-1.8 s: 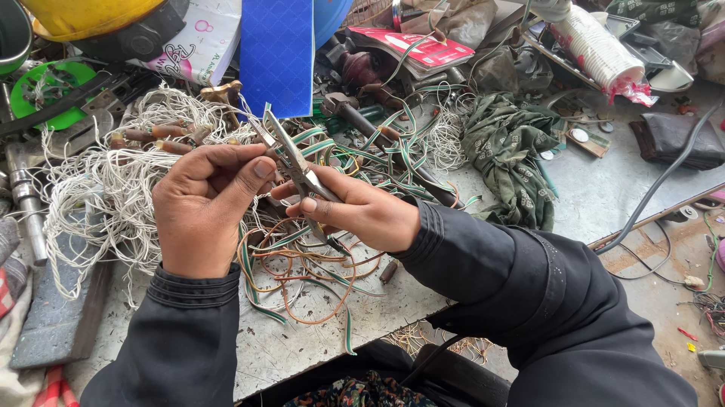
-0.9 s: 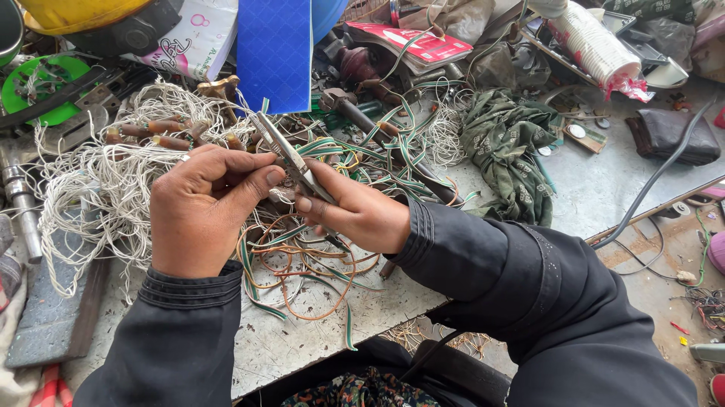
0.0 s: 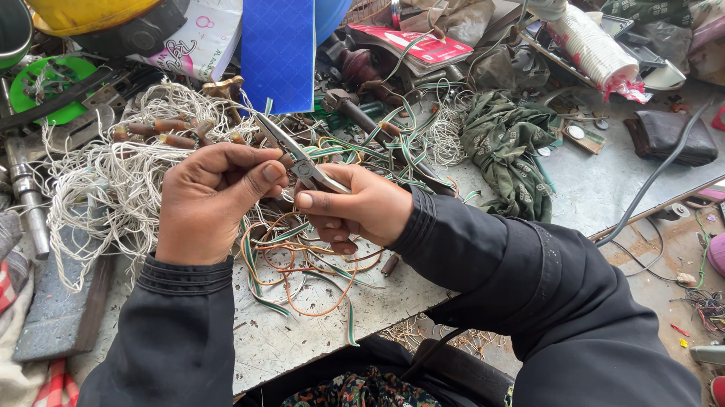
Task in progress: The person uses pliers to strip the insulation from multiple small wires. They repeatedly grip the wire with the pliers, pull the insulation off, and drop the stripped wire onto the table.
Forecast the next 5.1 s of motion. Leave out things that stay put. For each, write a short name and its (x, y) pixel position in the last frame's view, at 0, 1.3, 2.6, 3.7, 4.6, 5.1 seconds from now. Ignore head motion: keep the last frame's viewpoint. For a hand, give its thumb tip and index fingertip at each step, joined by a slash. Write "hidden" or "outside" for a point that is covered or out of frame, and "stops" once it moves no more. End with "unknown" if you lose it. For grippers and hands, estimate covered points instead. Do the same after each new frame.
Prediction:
metal long-nose pliers: (304, 167) (303, 162) (324, 124) (391, 61) (306, 168) (302, 174)
short striped wire with brown cylindrical end: (285, 162) (291, 159) (254, 149) hidden hidden hidden
left hand: (271, 170)/(273, 156) (287, 169)/(278, 155) (242, 141)/(262, 155) (177, 136)/(82, 90) (297, 181)/(294, 146) (221, 135)/(210, 119)
right hand: (303, 198)/(304, 203) (306, 200)/(292, 166) (318, 163)/(302, 172) (393, 96)/(397, 87) (301, 193)/(293, 158) (297, 201)/(293, 184)

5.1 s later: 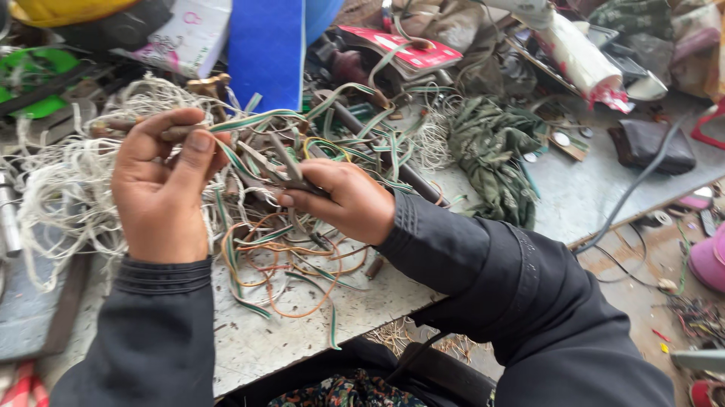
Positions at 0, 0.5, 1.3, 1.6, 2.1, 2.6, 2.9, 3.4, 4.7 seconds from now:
metal long-nose pliers: (288, 176) (292, 175) (270, 160) (276, 161) (253, 151) (263, 147) (266, 143) (268, 139) (281, 155)
green-white striped wire with brown cylindrical end: (213, 129) (261, 161) (239, 155) (239, 151) (219, 139) (230, 142) (242, 138) (249, 137) (254, 155)
left hand: (204, 135)/(193, 118) (267, 172)/(255, 150) (254, 165)/(240, 142) (255, 159)/(239, 138) (232, 156)/(212, 139) (236, 150)/(226, 130) (239, 152)/(229, 131) (249, 157)/(239, 138) (280, 169)/(248, 164)
right hand: (281, 203)/(278, 186) (284, 201)/(282, 186) (288, 189)/(276, 152) (283, 193)/(286, 164) (307, 171)/(267, 167) (302, 176)/(270, 162) (295, 181)/(271, 168) (296, 181)/(276, 163) (286, 205)/(295, 153)

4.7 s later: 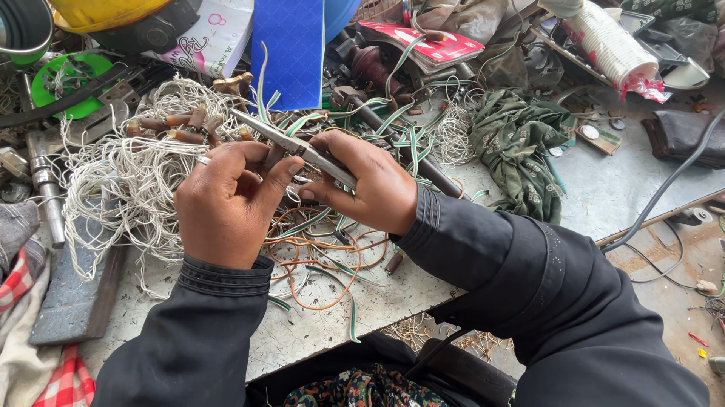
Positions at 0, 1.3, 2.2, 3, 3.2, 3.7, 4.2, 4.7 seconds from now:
metal long-nose pliers: (299, 149) (287, 156) (269, 160) (290, 149) (294, 160) stops
left hand: (298, 162)/(267, 158) (276, 163)/(262, 175) (239, 156)/(251, 192) (265, 154)/(258, 159) (274, 157)/(262, 155) (282, 161)/(266, 155) (288, 168)/(268, 161) (291, 163)/(274, 172)
right hand: (304, 198)/(312, 147) (300, 199)/(305, 150) (284, 191)/(271, 191) (302, 191)/(283, 165) (300, 197)/(284, 171) (303, 199)/(288, 160) (297, 201)/(302, 188) (292, 201)/(289, 189)

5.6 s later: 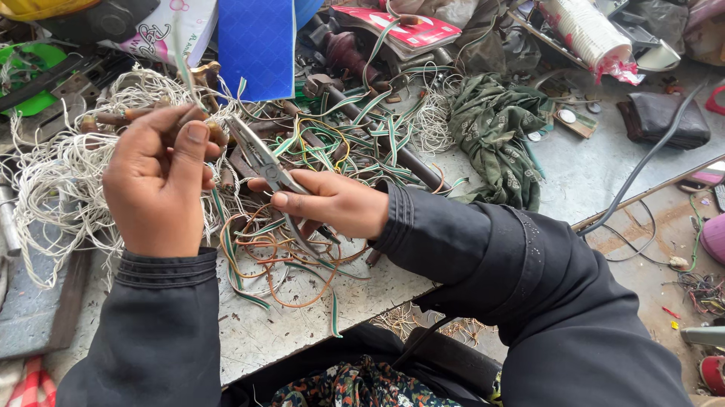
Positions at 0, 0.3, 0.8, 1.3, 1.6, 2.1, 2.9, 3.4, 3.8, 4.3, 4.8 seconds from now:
metal long-nose pliers: (272, 172) (275, 170) (271, 180) (273, 168) (282, 154) (279, 153) (293, 157) (312, 104) (354, 73) (349, 59) (314, 105)
green-white striped wire with brown cylindrical end: (193, 112) (224, 118) (223, 120) (257, 143) (265, 144) (265, 144) (272, 146) hidden hidden hidden hidden
left hand: (199, 126)/(200, 116) (226, 131)/(217, 127) (226, 132)/(206, 109) (249, 162)/(237, 144) (262, 160)/(247, 146) (262, 160)/(249, 147) (270, 162)/(273, 156) (181, 120)/(174, 110) (187, 128)/(135, 82) (239, 150)/(247, 125) (253, 154)/(250, 121)
right hand: (276, 198)/(249, 181) (275, 200)/(255, 172) (277, 208)/(272, 205) (277, 199)/(267, 179) (284, 190)/(269, 157) (285, 186)/(266, 163) (286, 199)/(288, 194) (313, 127)/(281, 132) (355, 81)/(315, 72) (342, 77)/(336, 64) (339, 117)/(321, 88)

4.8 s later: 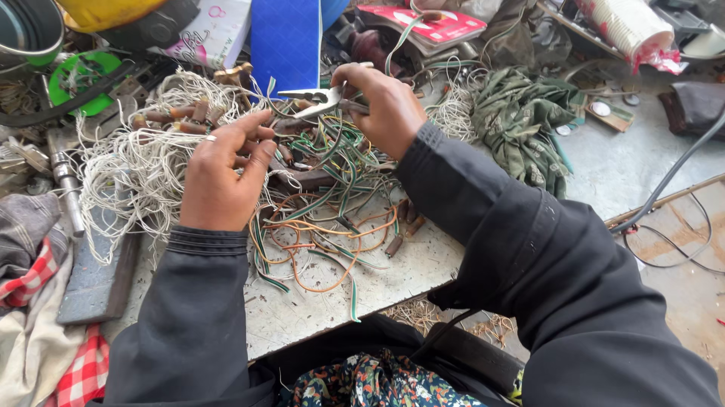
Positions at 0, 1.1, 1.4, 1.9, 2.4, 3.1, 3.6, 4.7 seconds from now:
metal long-nose pliers: (331, 99) (318, 118) (311, 154) (296, 146) (287, 150) (284, 141) (286, 144) (296, 138)
long green-white striped wire with brown end: hidden (202, 109) (216, 105) (239, 121) (241, 120) (262, 113) (268, 122) (275, 122)
left hand: (271, 145)/(268, 114) (172, 114)/(160, 107) (194, 110)/(174, 101) (247, 126)/(233, 110) (247, 131)/(230, 116) (247, 129)/(236, 124) (262, 142)/(272, 146) (268, 145)/(269, 137)
right hand: (354, 110)/(337, 83) (311, 130)/(296, 103) (306, 170)/(292, 162) (309, 169)/(292, 134) (307, 185)/(280, 136) (314, 173)/(289, 133) (313, 172)/(296, 134) (307, 162)/(293, 140)

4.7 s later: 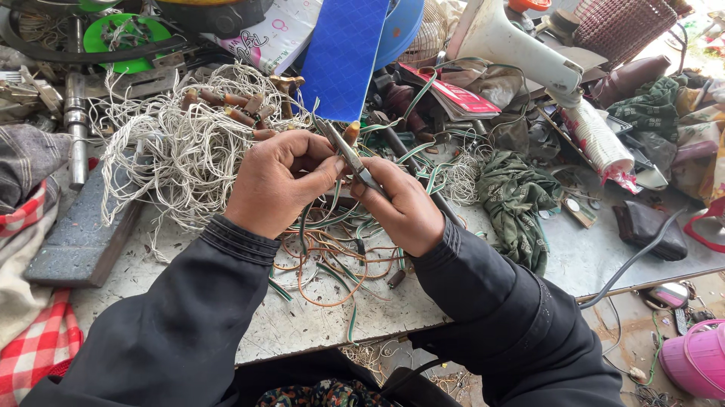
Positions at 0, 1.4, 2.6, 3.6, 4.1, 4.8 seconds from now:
metal long-nose pliers: (355, 165) (355, 179) (377, 146) (365, 156) (377, 171) (351, 164)
long green-white striped wire with brown end: (346, 147) (334, 144) (343, 112) (373, 150) (395, 164) (374, 155)
left hand: (338, 165)/(338, 158) (314, 145)/(316, 129) (306, 133)/(302, 134) (336, 166)/(329, 165) (345, 180)/(334, 167) (352, 178)/(356, 150)
right hand: (359, 189)/(349, 166) (376, 200)/(332, 193) (376, 170)/(370, 140) (373, 185)/(361, 146) (384, 186)/(373, 131) (365, 185)/(360, 152)

